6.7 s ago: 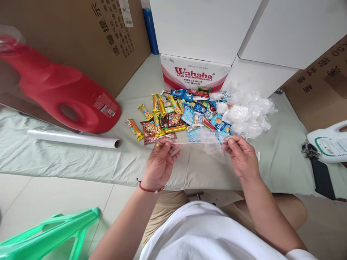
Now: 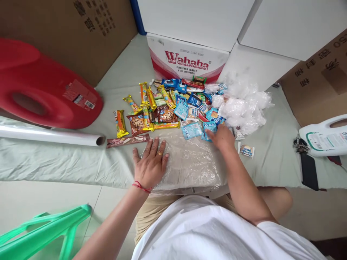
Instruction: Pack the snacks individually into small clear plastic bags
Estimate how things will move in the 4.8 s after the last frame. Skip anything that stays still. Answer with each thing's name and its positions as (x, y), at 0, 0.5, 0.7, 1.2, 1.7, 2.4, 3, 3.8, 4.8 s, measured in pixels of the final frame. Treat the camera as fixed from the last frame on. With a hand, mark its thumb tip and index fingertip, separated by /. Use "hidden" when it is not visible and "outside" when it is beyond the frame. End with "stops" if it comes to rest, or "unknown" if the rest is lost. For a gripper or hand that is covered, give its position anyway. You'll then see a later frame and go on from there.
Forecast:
pair of blue snack packets: (210, 129) (216, 135) (224, 139) (173, 153) (178, 156) (171, 160) (172, 147) stops
light blue snack packet: (192, 130) (192, 130) (192, 130) (192, 130) (192, 130) (192, 130) (192, 130) (190, 130) (208, 118)
right hand: (206, 128)/(214, 129) (217, 131)/(219, 130) (225, 137)/(227, 133) (177, 151)/(174, 146) (184, 157)/(182, 150) (174, 158)/(170, 156) (200, 120)/(202, 124) (198, 125)/(197, 122) (216, 119)/(220, 118)

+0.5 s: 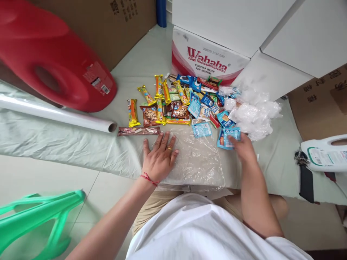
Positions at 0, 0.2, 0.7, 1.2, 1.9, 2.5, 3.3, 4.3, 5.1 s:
pair of blue snack packets: (229, 138) (239, 143) (185, 150) (188, 154) (182, 157) (184, 143) stops
light blue snack packet: (201, 129) (201, 129) (201, 129) (201, 129) (201, 129) (201, 129) (200, 130) (222, 120) (178, 157)
left hand: (176, 151)/(177, 136) (178, 150)/(178, 136) (174, 147)/(179, 135) (174, 146)/(178, 135) (172, 145)/(176, 133) stops
right hand: (228, 134)/(228, 133) (238, 141)/(239, 138) (187, 149)/(184, 143) (193, 156)/(191, 148) (184, 155)/(179, 152) (211, 121)/(212, 126) (209, 126)/(207, 122) (230, 122)/(232, 121) (178, 168)/(173, 158)

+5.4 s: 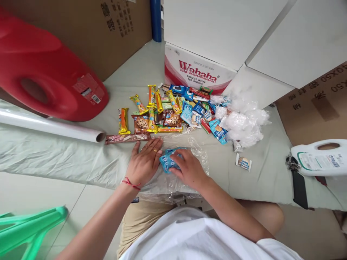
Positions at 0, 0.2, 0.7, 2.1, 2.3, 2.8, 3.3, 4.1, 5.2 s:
light blue snack packet: (169, 162) (169, 163) (169, 167) (178, 158) stops
light blue snack packet: hidden hidden hidden (215, 126) (217, 125) (224, 127) (215, 130) (217, 129) (177, 170)
left hand: (160, 152)/(164, 141) (156, 152)/(160, 139) (160, 162)/(159, 160) (168, 168)/(176, 157) (169, 169)/(176, 158) (169, 168)/(176, 156) (170, 168)/(175, 156) (169, 168)/(176, 157) (169, 169)/(171, 158)
right hand: (170, 169)/(168, 159) (172, 173)/(169, 159) (177, 175)/(170, 158) (213, 137)/(218, 129) (215, 134)/(223, 123) (229, 123)/(226, 128) (214, 130)/(220, 126) (214, 135)/(222, 129) (183, 140)/(178, 121)

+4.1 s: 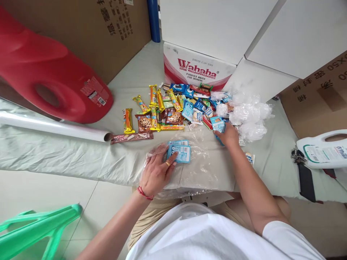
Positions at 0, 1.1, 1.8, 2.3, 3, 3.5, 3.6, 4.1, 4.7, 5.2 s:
clear plastic wrap sheet: (183, 163) (183, 163) (177, 168) (175, 173) (178, 171) (182, 172) (182, 172) (177, 173) (181, 169) (183, 167)
pair of blue snack packets: (179, 147) (179, 147) (179, 147) (179, 147) (179, 147) (179, 147) (179, 147) (179, 147) (177, 157) (177, 157)
light blue snack packet: (218, 125) (180, 165) (176, 168) (174, 172) (174, 172) (175, 173) (174, 173) (173, 174) (175, 170) (181, 164)
left hand: (173, 163)/(178, 153) (173, 164)/(174, 154) (174, 164)/(164, 150) (164, 164)/(165, 160) (151, 165)/(166, 144) (174, 155)/(171, 135) (167, 160)/(174, 146) (135, 160)/(145, 155) (159, 171)/(180, 163) (175, 172)/(172, 169)
right hand: (215, 130)/(223, 125) (184, 136)/(179, 118) (180, 162)/(176, 164) (181, 171)/(173, 171) (178, 172)/(176, 175) (175, 173)/(177, 175) (177, 173)/(174, 175) (182, 171)/(169, 175) (181, 175)/(171, 167) (182, 197)/(179, 178)

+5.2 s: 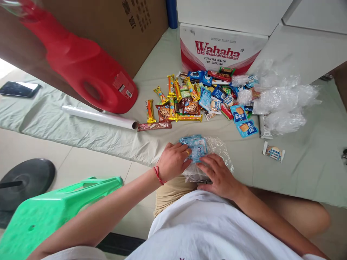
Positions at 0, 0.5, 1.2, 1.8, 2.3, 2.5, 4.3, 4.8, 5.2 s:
clear plastic wrap sheet: (200, 155) (194, 150) (186, 148) (193, 145) (197, 146) (196, 147) (319, 146) (336, 80) (331, 83)
pair of blue snack packets: (194, 145) (193, 144) (190, 147) (191, 144) (193, 146) (192, 146) (319, 146) (336, 80) (331, 83)
light blue snack packet: (197, 152) (193, 151) (189, 150) hidden hidden hidden hidden hidden hidden
left hand: (192, 160)/(188, 156) (186, 155)/(189, 156) (176, 146)/(169, 142) (195, 153)/(197, 150) (195, 154)/(199, 143) (195, 154)/(199, 145) unknown
right hand: (198, 183)/(196, 165) (199, 155)/(193, 155) (193, 147)/(194, 148) (200, 148)/(195, 143) (210, 147)/(212, 141) (205, 146)/(205, 145) (332, 144)/(336, 150) (342, 87)/(346, 89) (332, 150)/(326, 154)

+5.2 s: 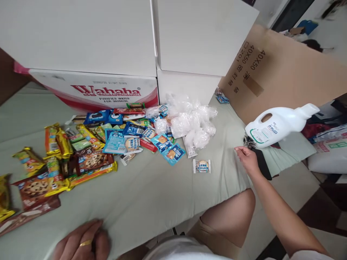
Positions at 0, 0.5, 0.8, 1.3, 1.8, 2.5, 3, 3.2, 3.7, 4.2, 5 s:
crumpled clear plastic wad: (201, 139) (191, 139) (182, 143) (155, 182) (152, 178) (167, 170) (166, 166) stops
small clear plastic bag: hidden hidden hidden hidden (136, 208) (112, 217) (97, 222) (117, 213) (174, 171) stops
red plastic snack bowl: (22, 69) (22, 69) (22, 69) (22, 69) (22, 69) (22, 69) (22, 69) (22, 69) (25, 105) (19, 137) (121, 116)
right hand: (236, 148)/(236, 150) (193, 139)/(189, 138) (181, 148)/(185, 148) (154, 199)/(163, 190) (162, 195)/(169, 189) (168, 186)/(177, 178) (156, 172)/(160, 159) (128, 210)/(133, 200) (173, 173)/(175, 169) (175, 171)/(175, 168) (177, 170)/(176, 170)

